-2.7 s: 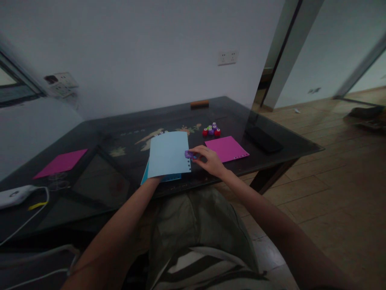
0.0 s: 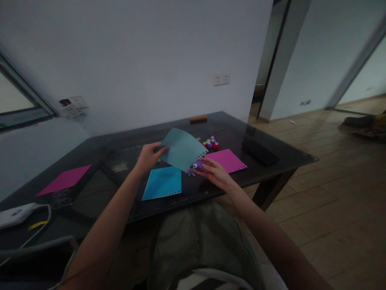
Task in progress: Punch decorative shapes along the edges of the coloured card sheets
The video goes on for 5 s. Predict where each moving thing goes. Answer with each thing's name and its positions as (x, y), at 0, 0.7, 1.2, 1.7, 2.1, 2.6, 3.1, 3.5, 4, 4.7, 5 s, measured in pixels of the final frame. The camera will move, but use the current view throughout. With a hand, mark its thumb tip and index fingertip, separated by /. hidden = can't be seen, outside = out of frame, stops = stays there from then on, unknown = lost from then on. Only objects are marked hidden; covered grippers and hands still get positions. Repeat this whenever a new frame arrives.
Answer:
pale blue card sheet: (182, 148) (183, 154) (184, 152) (182, 154) (183, 156) (189, 167) (189, 167) (204, 159) (224, 158) (222, 160) (223, 161)
purple craft punch: (198, 166) (212, 161) (226, 141) (221, 140) stops
left hand: (167, 149)/(167, 151) (172, 153)/(171, 156) (174, 154)/(175, 156) (172, 156)/(172, 158) (172, 157)/(174, 156) (179, 163)/(180, 162) (179, 162)/(179, 159) (172, 155)/(174, 155) (220, 181)/(216, 169) stops
right hand: (203, 165)/(200, 160) (213, 162)/(212, 157) (223, 144)/(225, 139) (220, 142)/(220, 140) (220, 138)/(221, 136) (190, 145)/(194, 152) (201, 161)/(203, 160) (218, 156)/(219, 155) (237, 157)/(237, 154) stops

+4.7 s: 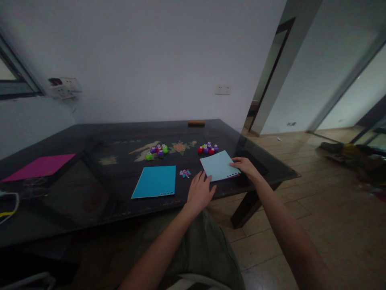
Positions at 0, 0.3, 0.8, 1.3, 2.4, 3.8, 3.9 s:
left hand: (215, 186)/(212, 177) (215, 185)/(212, 176) (214, 185)/(211, 175) (215, 185)/(212, 176) (178, 166)/(182, 162) (155, 174)/(153, 163) (155, 174)/(154, 163)
right hand: (229, 164)/(229, 161) (231, 164)/(231, 160) (234, 164)/(231, 161) (233, 164)/(231, 161) (220, 158)/(221, 158) (167, 172)/(170, 161) (167, 172)/(169, 160)

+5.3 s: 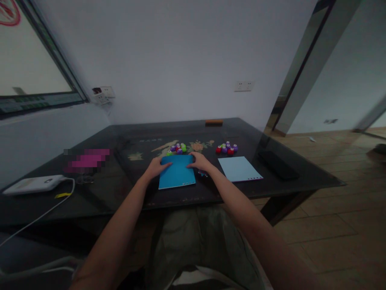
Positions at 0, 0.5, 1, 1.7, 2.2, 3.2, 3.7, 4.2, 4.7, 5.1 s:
turquoise card sheet: (177, 172) (175, 161) (180, 152) (197, 139) (197, 140) (196, 137) (199, 133) (212, 138) (209, 144) (211, 139)
lime green craft punch: (169, 154) (169, 154) (169, 154) (169, 154) (169, 154) (184, 152) (191, 153) (199, 155) stops
left hand: (172, 164)/(166, 166) (167, 156)/(163, 160) (173, 160)/(172, 161) (164, 157)/(164, 156) (174, 156)/(171, 153) (192, 155)/(189, 152) (192, 152)/(192, 149) (200, 159)/(199, 154) stops
right hand: (187, 167)/(188, 156) (186, 166)/(188, 167) (188, 158)/(188, 158) (199, 148)/(201, 149) (198, 153)/(199, 151) (198, 151)/(201, 150) (200, 147)/(204, 148) (210, 150)/(212, 149) stops

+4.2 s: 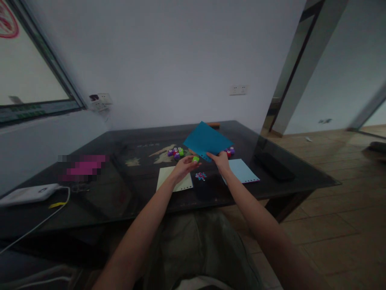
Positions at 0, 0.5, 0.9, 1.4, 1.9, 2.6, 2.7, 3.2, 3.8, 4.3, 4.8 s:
turquoise card sheet: (207, 142) (204, 148) (206, 143) (203, 144) (201, 145) (201, 149) stops

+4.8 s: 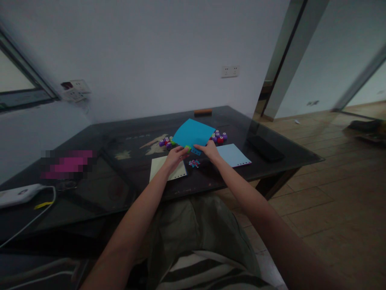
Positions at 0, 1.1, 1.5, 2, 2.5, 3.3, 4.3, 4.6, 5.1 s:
turquoise card sheet: (194, 135) (193, 133) (193, 134) (193, 131) (193, 130) (198, 133) (201, 131) stops
lime green craft punch: (188, 148) (187, 149) (187, 148) (187, 148) (188, 148) (191, 151) (195, 154) (195, 156) (192, 157)
left hand: (189, 149)/(188, 150) (190, 149)/(188, 150) (190, 150)/(188, 150) (189, 149)/(188, 150) (189, 149)/(188, 150) (193, 151)/(193, 152) (196, 158)/(195, 152) (195, 162)/(196, 153) (192, 164)/(197, 151)
right hand: (194, 146)/(195, 142) (193, 146)/(195, 143) (193, 146)/(195, 143) (193, 146)/(195, 143) (193, 146)/(195, 143) (199, 146)/(200, 140) (201, 143)/(203, 136) (202, 143)/(204, 134) (203, 142)/(206, 132)

